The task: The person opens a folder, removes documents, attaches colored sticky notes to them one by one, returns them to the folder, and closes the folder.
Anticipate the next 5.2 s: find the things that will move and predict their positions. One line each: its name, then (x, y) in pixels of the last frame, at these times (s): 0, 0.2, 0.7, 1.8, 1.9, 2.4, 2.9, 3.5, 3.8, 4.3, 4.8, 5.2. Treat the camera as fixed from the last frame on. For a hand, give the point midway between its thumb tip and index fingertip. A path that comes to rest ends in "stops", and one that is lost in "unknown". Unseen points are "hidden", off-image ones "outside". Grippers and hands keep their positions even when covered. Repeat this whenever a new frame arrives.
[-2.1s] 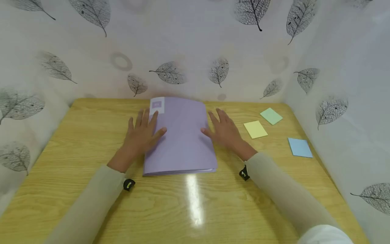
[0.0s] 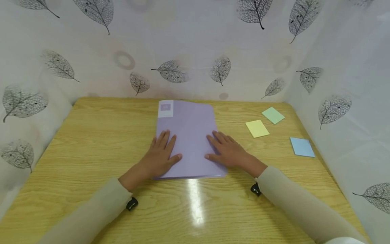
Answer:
purple plastic folder: (189, 140) (190, 142) (192, 143) (192, 142) (192, 142) (193, 142) (193, 140) (180, 140) (157, 145) (152, 142) stops
left hand: (177, 145) (179, 148) (186, 154) (192, 170) (192, 169) (189, 169) (185, 170) (161, 170) (144, 170) (125, 184) (125, 177) (112, 167)

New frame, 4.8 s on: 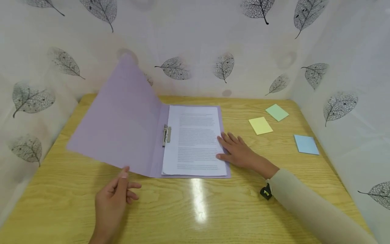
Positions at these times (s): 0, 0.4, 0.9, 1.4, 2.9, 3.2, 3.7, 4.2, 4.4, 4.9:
purple plastic folder: (154, 138) (152, 138) (153, 138) (154, 138) (153, 127) (153, 127) (152, 126) (153, 126) (153, 126) (151, 131)
left hand: (128, 172) (116, 161) (120, 160) (142, 153) (164, 141) (164, 141) (164, 141) (165, 142) (165, 140) (162, 129)

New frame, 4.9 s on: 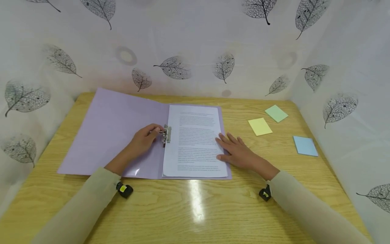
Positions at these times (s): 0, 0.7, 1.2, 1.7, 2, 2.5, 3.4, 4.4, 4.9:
purple plastic folder: (150, 132) (149, 136) (150, 136) (151, 136) (150, 133) (150, 133) (150, 137) (154, 136) (139, 134)
left hand: (161, 129) (160, 125) (164, 123) (164, 125) (161, 133) (143, 155) (123, 161) (120, 158) (100, 156)

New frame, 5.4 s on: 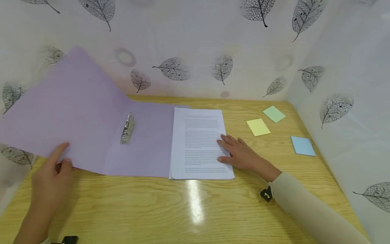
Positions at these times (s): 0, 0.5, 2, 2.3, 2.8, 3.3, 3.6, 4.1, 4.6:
purple plastic folder: (111, 131) (85, 125) (70, 122) stops
left hand: (64, 150) (32, 141) unknown

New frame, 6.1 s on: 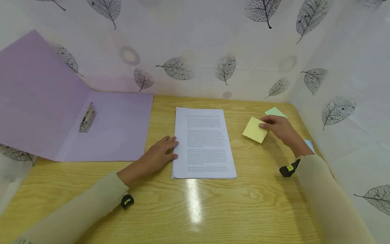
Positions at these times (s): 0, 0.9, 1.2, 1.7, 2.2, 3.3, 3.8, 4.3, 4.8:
yellow sticky note pad: (256, 130) (205, 146) (201, 140) (200, 140) (202, 142) (198, 143) (195, 140) (190, 140) (164, 154)
single yellow sticky note: hidden hidden hidden hidden (204, 141) (203, 140) (206, 133) (209, 128) (216, 127)
left hand: (177, 148) (199, 134) (194, 130) (192, 128) (195, 135) (191, 133) (187, 132) (181, 133) (156, 146)
right hand: (259, 122) (206, 135) (201, 140) (202, 141) (205, 140) (206, 137) (211, 132) (217, 127) (224, 126)

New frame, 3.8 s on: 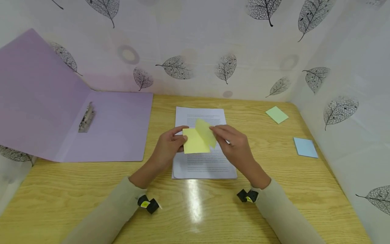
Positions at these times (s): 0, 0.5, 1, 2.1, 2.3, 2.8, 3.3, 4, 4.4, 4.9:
yellow sticky note pad: (194, 142) (190, 142) (162, 157) (121, 178) stops
single yellow sticky note: (206, 134) (209, 128) (216, 127) (223, 131) (221, 131) (207, 138) (205, 138) (203, 147) (195, 152) (191, 159)
left hand: (187, 132) (181, 133) (155, 146) (116, 169) (126, 163) (192, 138) (196, 133) (193, 135) (186, 141) (181, 149)
right hand: (211, 132) (217, 127) (224, 126) (231, 130) (229, 130) (214, 136) (203, 153) (212, 138) (205, 141) (198, 149)

